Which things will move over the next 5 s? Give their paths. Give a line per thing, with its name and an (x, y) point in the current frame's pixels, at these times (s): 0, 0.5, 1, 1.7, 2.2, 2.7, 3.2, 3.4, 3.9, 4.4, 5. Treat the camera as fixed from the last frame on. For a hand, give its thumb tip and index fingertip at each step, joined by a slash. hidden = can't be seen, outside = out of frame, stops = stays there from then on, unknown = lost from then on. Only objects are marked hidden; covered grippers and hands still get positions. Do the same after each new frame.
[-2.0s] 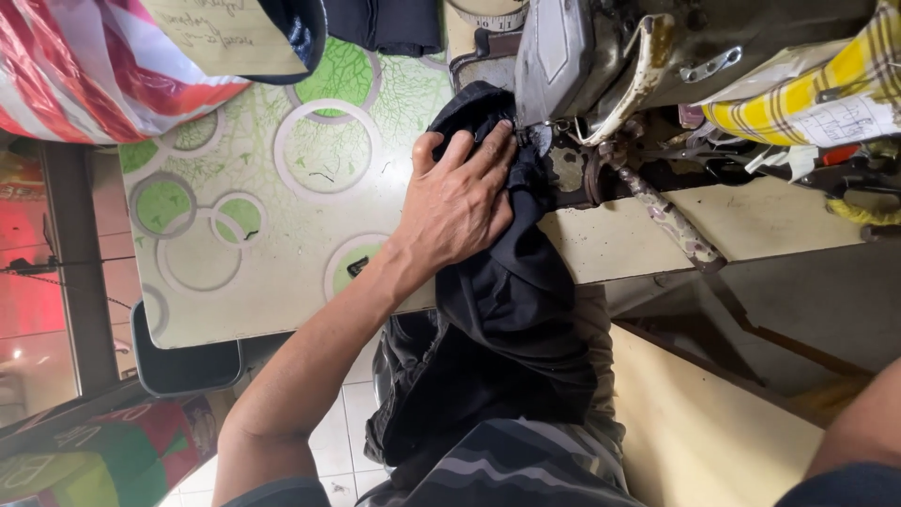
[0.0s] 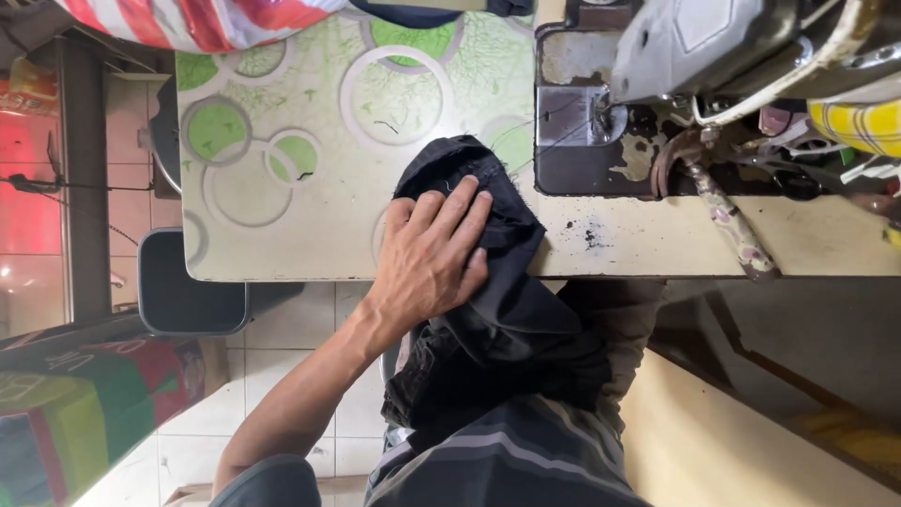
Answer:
black trousers: (500, 310) (488, 305) (487, 296) (484, 292) (486, 286) (492, 288) (490, 282) (490, 281) (485, 288) (485, 303) (481, 311)
scissors with yellow-wrapped handle: hidden (692, 328) (576, 247) (676, 249) (779, 191) stops
left hand: (482, 251)/(486, 195) (474, 246)/(478, 194) (471, 240)/(475, 187) (469, 239)/(469, 181) (442, 151)/(430, 146) (495, 159)/(464, 127) (485, 158)/(457, 116) (483, 154)/(456, 118) (479, 153)/(454, 116) (462, 156)/(461, 123) (468, 154)/(479, 158)

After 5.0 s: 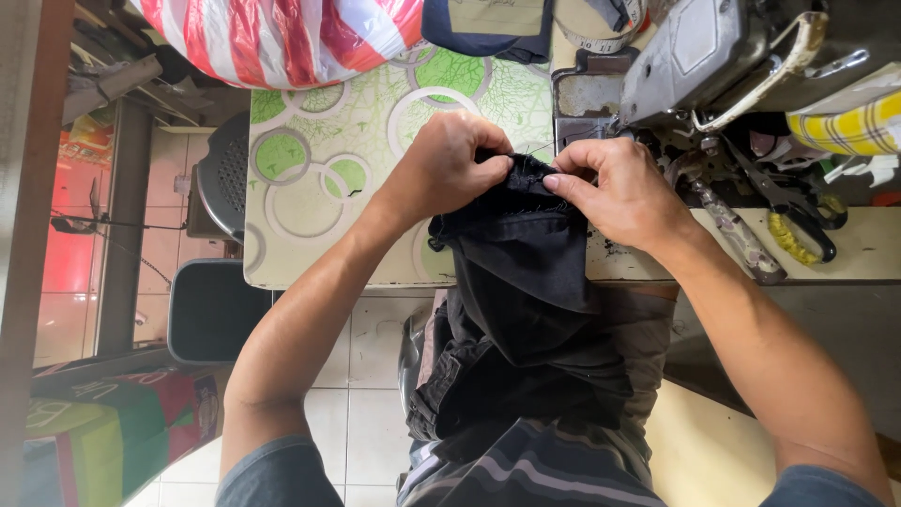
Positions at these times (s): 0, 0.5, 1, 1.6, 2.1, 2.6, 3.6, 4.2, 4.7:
black trousers: (518, 303) (526, 317) (536, 335) (525, 364) (456, 330) (463, 291) (479, 258) (487, 233) (487, 241)
left hand: (507, 165)/(516, 169) (487, 188)/(500, 174) (488, 199)/(505, 178) (447, 231)/(459, 227) (338, 132)/(341, 155) (595, 159)/(593, 137) (578, 160)/(603, 143) (572, 137)/(569, 126) (596, 138)/(613, 96)
right hand: (553, 181)/(548, 183) (566, 199)/(563, 195) (583, 226)/(580, 220) (515, 262)/(511, 265) (409, 210)/(418, 221) (599, 211)/(620, 215) (611, 180)/(613, 170) (644, 160)/(625, 155) (611, 188)/(615, 165)

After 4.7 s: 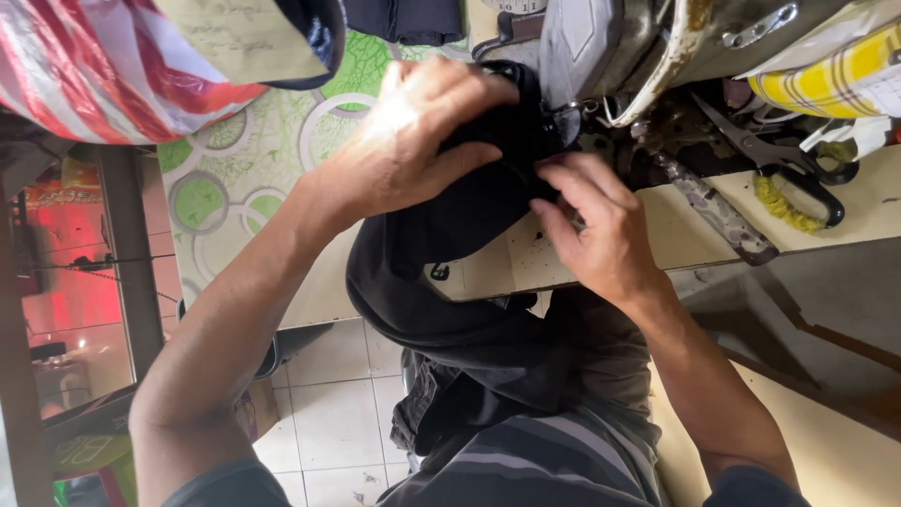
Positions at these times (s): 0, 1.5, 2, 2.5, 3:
black trousers: (397, 289) (400, 313) (395, 303) (391, 310) (406, 327)
left hand: (499, 152)/(510, 98) (527, 226)/(545, 223) (476, 253)/(490, 249) (460, 252)/(476, 252) (554, 295)/(512, 285)
right hand: (540, 196)/(539, 171) (537, 297)/(549, 295) (533, 284)/(533, 258) (570, 248)/(566, 236) (539, 262)/(546, 260)

